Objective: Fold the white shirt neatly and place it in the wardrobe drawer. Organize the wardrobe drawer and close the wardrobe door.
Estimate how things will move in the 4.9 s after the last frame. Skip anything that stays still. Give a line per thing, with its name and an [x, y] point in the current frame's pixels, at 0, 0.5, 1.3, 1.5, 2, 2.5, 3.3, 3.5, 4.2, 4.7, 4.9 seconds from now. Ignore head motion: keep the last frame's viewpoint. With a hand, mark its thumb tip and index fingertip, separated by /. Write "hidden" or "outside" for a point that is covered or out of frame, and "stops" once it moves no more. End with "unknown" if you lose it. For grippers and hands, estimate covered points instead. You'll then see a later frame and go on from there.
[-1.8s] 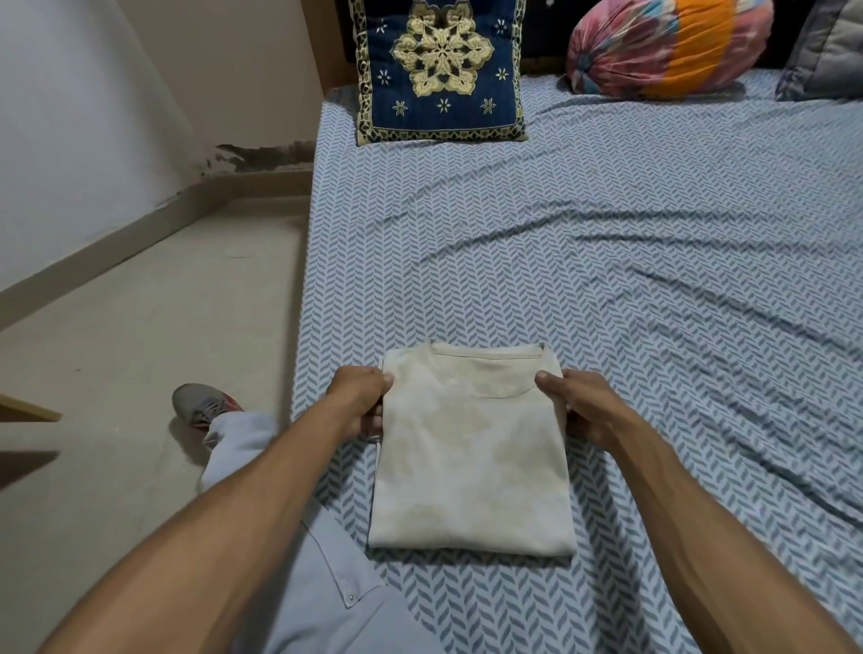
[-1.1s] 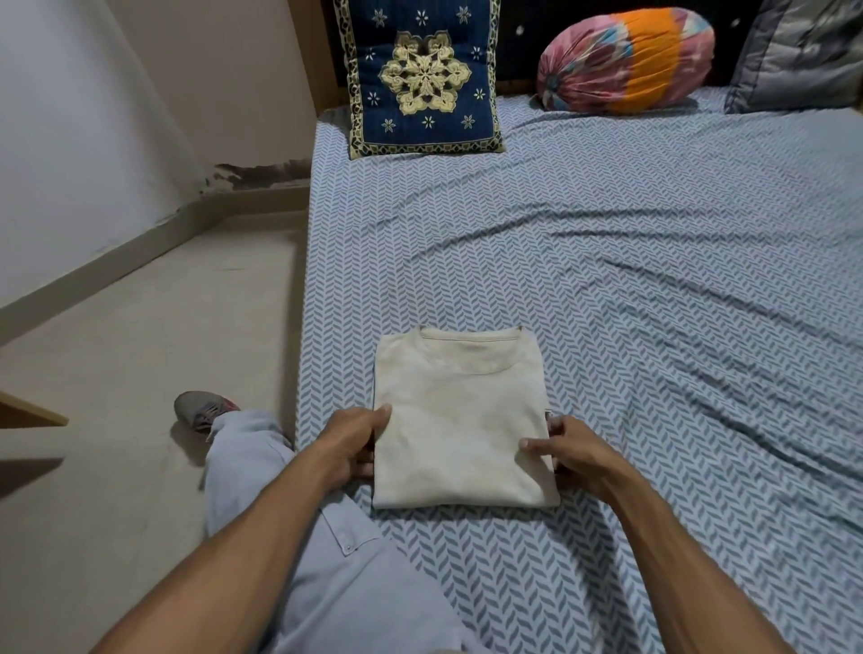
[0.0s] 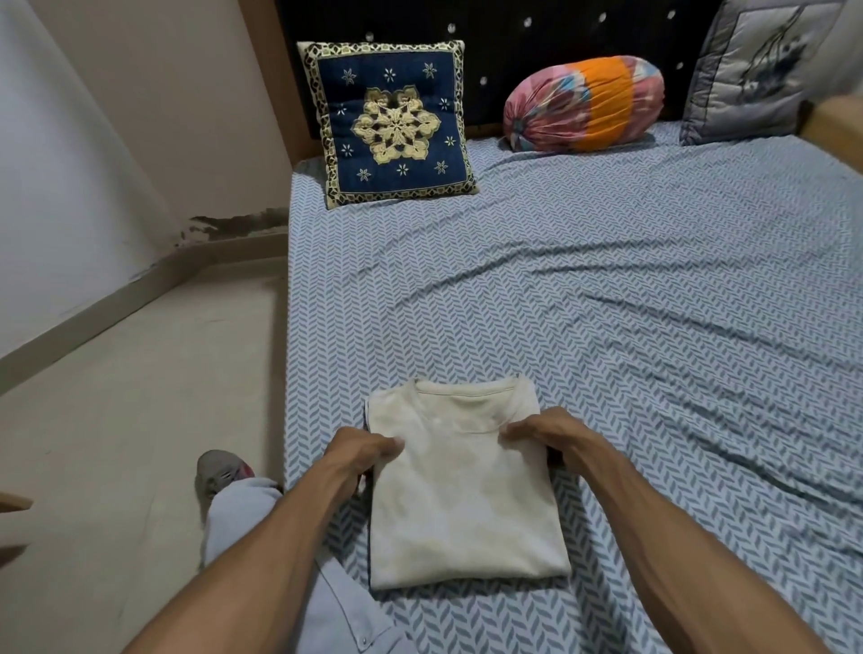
folded white T-shirt: [462, 485] [450, 466] outside outside outside hidden hidden hidden hidden hidden hidden
left hand: [405, 449]/[386, 460] [383, 421]/[392, 421] outside outside outside unknown
right hand: [500, 439]/[516, 441] [495, 411]/[489, 404] [70, 449]/[26, 390] outside outside outside unknown

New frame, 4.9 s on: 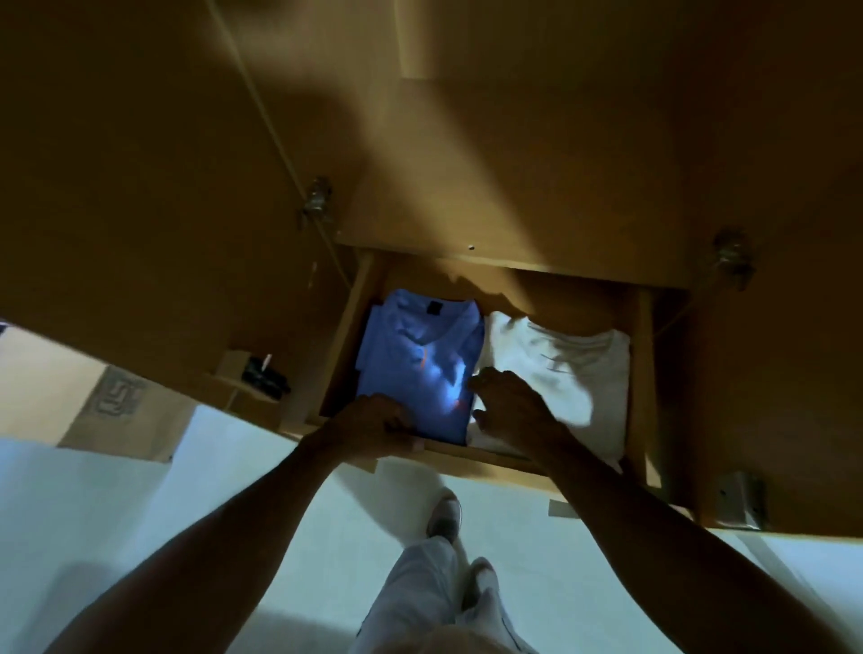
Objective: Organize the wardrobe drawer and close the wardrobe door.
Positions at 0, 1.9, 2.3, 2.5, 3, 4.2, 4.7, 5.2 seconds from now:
folded white T-shirt: [556, 387] [549, 387] [551, 369] [554, 341] [558, 318] hidden hidden hidden
wooden wardrobe drawer: [483, 378] [479, 376] [481, 374] [484, 375] [485, 377] [498, 320] [491, 282] [501, 272]
left hand: [420, 444]/[411, 436] [491, 484]/[494, 455] [491, 483]/[493, 467] [491, 481]/[486, 461] [491, 485]/[479, 454] [486, 341]/[503, 269] [486, 286]/[497, 233] [479, 263]/[498, 240]
right hand: [479, 411]/[469, 385] [526, 460]/[525, 398] [519, 443]/[522, 380] [523, 404]/[529, 346] [532, 372]/[537, 315] [597, 279]/[602, 273] [603, 279]/[602, 261] [604, 281]/[611, 250]

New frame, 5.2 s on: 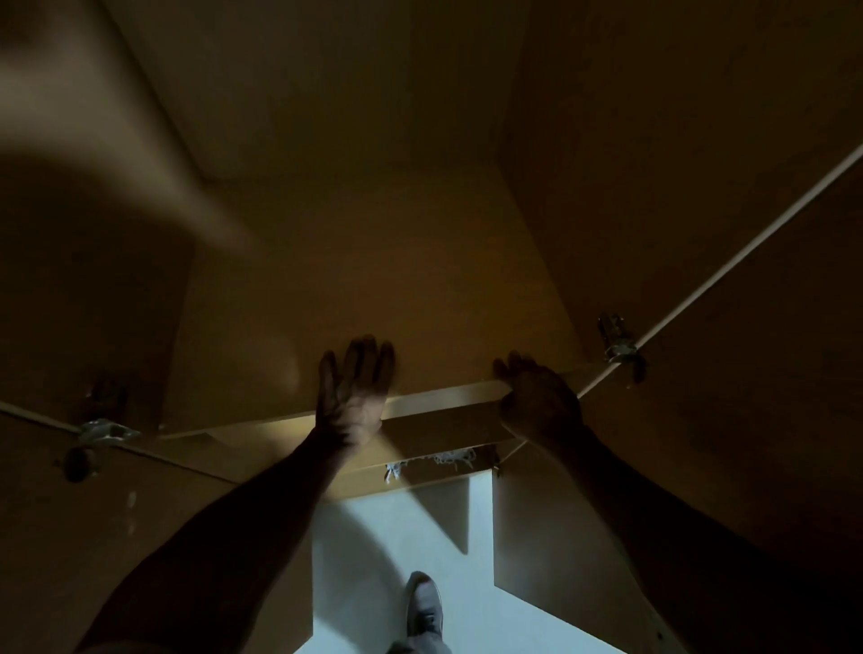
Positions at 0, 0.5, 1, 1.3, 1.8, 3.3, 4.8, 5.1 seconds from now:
wooden wardrobe drawer: [391, 411] [285, 461] [285, 461] [285, 461] [285, 461] [285, 461] [285, 461] hidden
wooden wardrobe door with keyhole and sticker: [762, 391] [762, 391] outside outside outside [651, 144] [634, 300] [634, 300]
plain wooden wardrobe door with handle: [67, 533] [67, 533] [67, 533] [67, 533] [67, 533] [67, 533] outside [88, 308]
left hand: [362, 405]/[376, 365] [435, 429]/[420, 369] outside unknown
right hand: [504, 392]/[498, 351] [534, 472]/[546, 416] outside outside outside [409, 332]/[412, 327] outside outside

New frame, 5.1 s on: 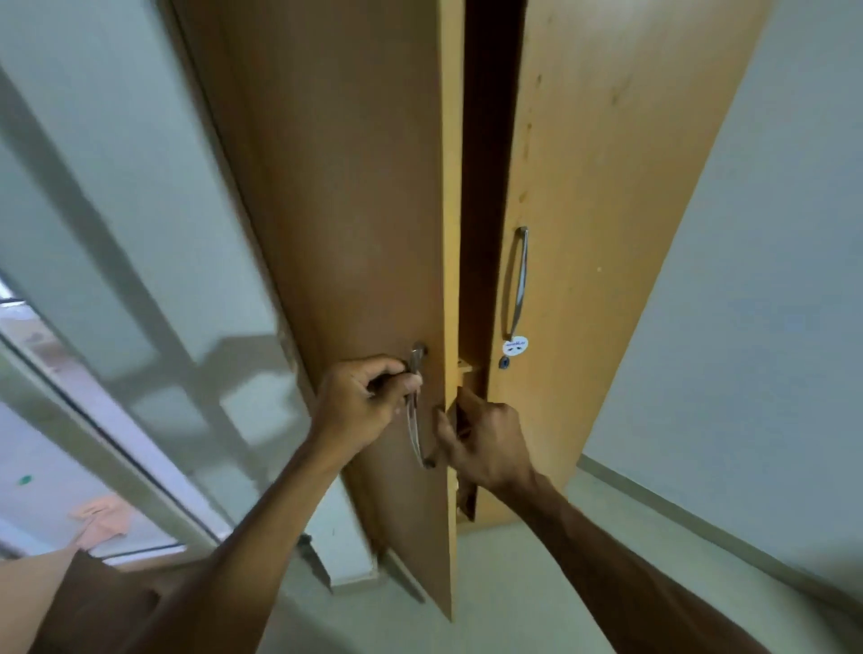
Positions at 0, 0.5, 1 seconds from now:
wooden wardrobe door with keyhole and sticker: [593, 243] [593, 243] [593, 214]
plain wooden wardrobe door with handle: [364, 283] [390, 206] [382, 194]
left hand: [416, 376]/[416, 385] [498, 284]/[483, 302] [490, 259]/[481, 275]
right hand: [437, 405]/[452, 422] [521, 330]/[518, 302] [531, 283]/[521, 280]

